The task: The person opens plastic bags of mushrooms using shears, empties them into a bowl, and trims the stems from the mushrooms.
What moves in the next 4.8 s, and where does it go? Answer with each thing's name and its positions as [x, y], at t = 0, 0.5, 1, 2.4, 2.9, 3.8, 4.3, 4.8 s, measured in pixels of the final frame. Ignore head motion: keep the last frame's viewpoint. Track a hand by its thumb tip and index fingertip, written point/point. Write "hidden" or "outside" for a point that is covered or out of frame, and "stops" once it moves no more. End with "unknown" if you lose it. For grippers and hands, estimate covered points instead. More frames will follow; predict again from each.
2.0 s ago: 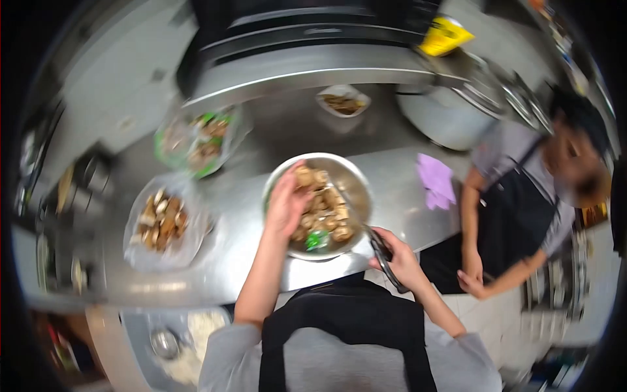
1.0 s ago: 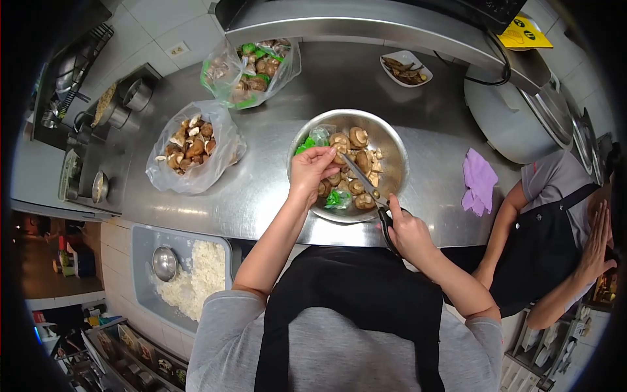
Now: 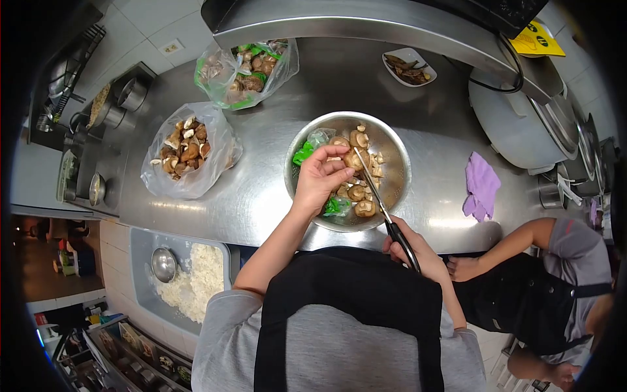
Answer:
black-handled kitchen shears: [386, 216] [391, 217] [403, 206] [376, 206] [381, 218] [371, 215] [393, 202] [382, 202]
brown shiitake mushroom: [355, 159] [258, 119] hidden hidden hidden hidden hidden hidden
small shiitake mushroom: hidden hidden hidden [331, 167] [334, 162] [329, 161] [319, 157] [289, 178]
left hand: [351, 170]/[346, 149] [258, 129]/[246, 117] [288, 158]/[291, 141] [329, 166]/[332, 155] [333, 163]/[337, 151] [323, 159]/[326, 146] [307, 154]/[318, 141] [271, 179]/[284, 164]
right hand: [388, 244]/[387, 217] [392, 250]/[394, 218] [403, 234]/[403, 208] [393, 236]/[395, 197] [384, 237]/[381, 213] [381, 241]/[367, 226] [423, 226]/[380, 218] [416, 218]/[374, 217]

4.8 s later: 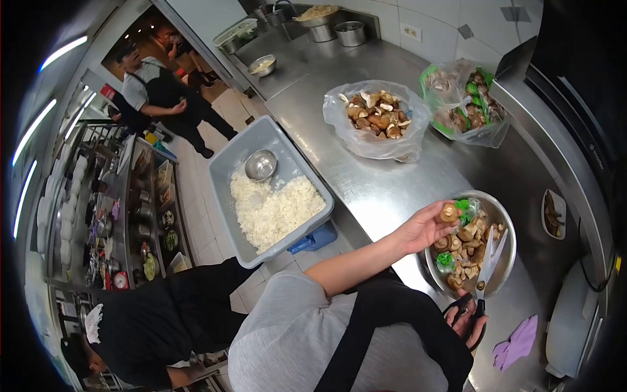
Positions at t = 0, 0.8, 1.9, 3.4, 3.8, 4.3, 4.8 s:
black-handled kitchen shears: [481, 285] [479, 288] [464, 305] [460, 301] [458, 297] [462, 293] [467, 285]
pale-centered shiitake mushroom: hidden hidden [472, 220] [461, 232] [457, 227] [473, 239] [475, 232]
left hand: [439, 201]/[452, 201] [364, 110]/[371, 101] [480, 212]/[485, 212] [461, 218]/[465, 218] [454, 222]/[459, 216] [467, 234]/[467, 226] [470, 226]/[470, 221]
right hand: [491, 314]/[465, 290] [490, 313]/[461, 295] [443, 329]/[461, 307] [444, 320]/[466, 297] [444, 317]/[457, 299] [447, 313]/[464, 289] [453, 304]/[466, 284]

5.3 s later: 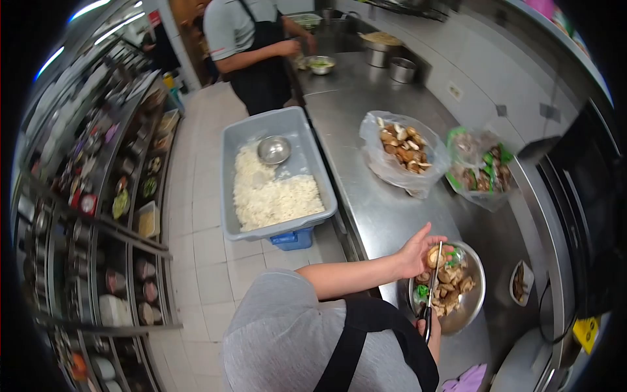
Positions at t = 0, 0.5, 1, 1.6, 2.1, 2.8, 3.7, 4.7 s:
black-handled kitchen shears: [429, 304] [401, 287] [410, 291] [448, 297] [431, 278] [457, 320] [443, 346] [427, 353]
pale-centered shiitake mushroom: [436, 257] [393, 240] [382, 244] hidden hidden hidden hidden hidden
large shiitake mushroom: hidden hidden hidden hidden hidden hidden [467, 294] [461, 316]
left hand: [430, 222]/[447, 238] [383, 214]/[401, 221] [375, 219]/[392, 228] [366, 105]/[393, 108] [103, 288]/[124, 269] [427, 259]/[427, 245] [472, 288]/[474, 288] [466, 313]/[472, 313]
right hand: [420, 317]/[422, 306] [393, 306]/[399, 293] [400, 311]/[406, 297] [442, 314]/[438, 295] [430, 299]/[424, 278] [446, 330]/[452, 315] [428, 351]/[441, 347] [409, 356]/[418, 355]

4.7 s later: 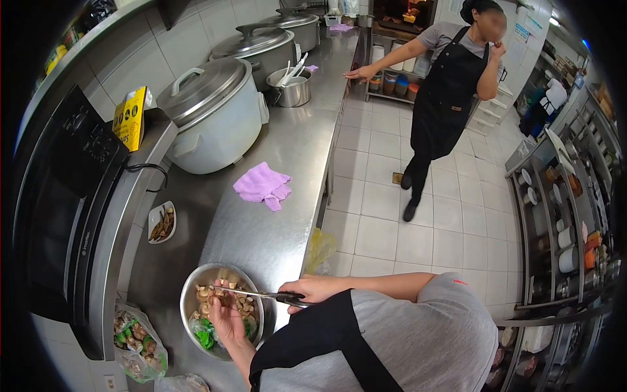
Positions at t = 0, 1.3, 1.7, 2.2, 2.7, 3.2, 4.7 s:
black-handled kitchen shears: [271, 296] [252, 301] [250, 298] [241, 312] [238, 314] [242, 299] [233, 320]
large shiitake mushroom: [222, 297] [204, 323] [196, 330] [198, 341] [211, 348] [208, 339] [198, 366]
left hand: [217, 300]/[211, 287] [192, 334]/[191, 317] [182, 338]/[182, 320] [186, 348]/[183, 333] [199, 358]/[197, 341] [205, 330]/[203, 329] [201, 372]/[191, 367]
right hand: [289, 312]/[281, 296] [266, 315]/[260, 303] [277, 312]/[251, 286] [265, 315]/[232, 298] [253, 309]/[225, 303] [250, 281]/[259, 296] [245, 314]/[246, 328]

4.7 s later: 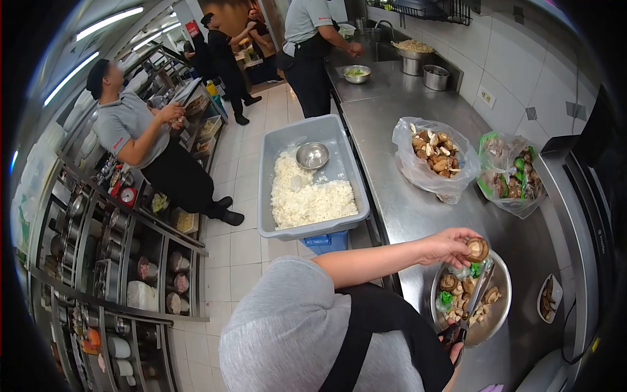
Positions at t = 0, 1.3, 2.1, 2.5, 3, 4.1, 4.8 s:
black-handled kitchen shears: [465, 317] [460, 345] [453, 342] [459, 344] [462, 348] [440, 374] [466, 335]
large shiitake mushroom: [476, 249] [494, 308] [441, 137] hidden hidden hidden hidden
left hand: [473, 250]/[480, 239] [494, 297]/[496, 293] [447, 139]/[443, 125] [408, 118]/[404, 119] [492, 214]/[518, 210] [482, 297]/[494, 294] [489, 285]/[495, 285]
right hand: [459, 336]/[449, 312] [444, 352]/[455, 344] [439, 347]/[448, 346] [439, 350]/[455, 351] [443, 354]/[459, 355] [421, 374]/[435, 379] [441, 349]/[474, 348]

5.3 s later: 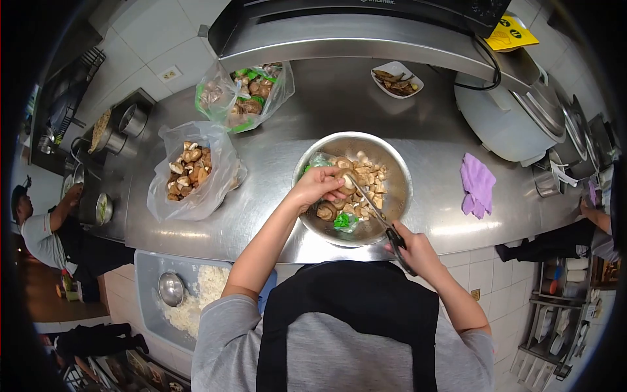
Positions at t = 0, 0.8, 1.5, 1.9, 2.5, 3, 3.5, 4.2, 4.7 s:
black-handled kitchen shears: [385, 221] [392, 225] [391, 224] [403, 209] [404, 225] [382, 222] [380, 213] [373, 218] [388, 219]
brown shiitake mushroom: [346, 181] [367, 174] [274, 158] hidden hidden hidden hidden hidden hidden
tan shiitake mushroom: hidden hidden hidden hidden [346, 167] [335, 156] [342, 158] [345, 163] [345, 177]
left hand: [342, 179]/[345, 170] [355, 177]/[353, 165] [241, 149]/[271, 137] [224, 149]/[217, 138] [342, 161]/[347, 156] [322, 150]/[335, 141] [329, 152]/[337, 143] [332, 158]/[339, 149] [336, 166]/[343, 161]
right hand: [390, 246]/[394, 218] [394, 252]/[392, 224] [396, 250]/[390, 230] [408, 230]/[399, 215] [399, 247]/[403, 224] [379, 254]/[390, 222] [376, 247]/[394, 211] [370, 237]/[379, 210] [392, 237]/[383, 224]

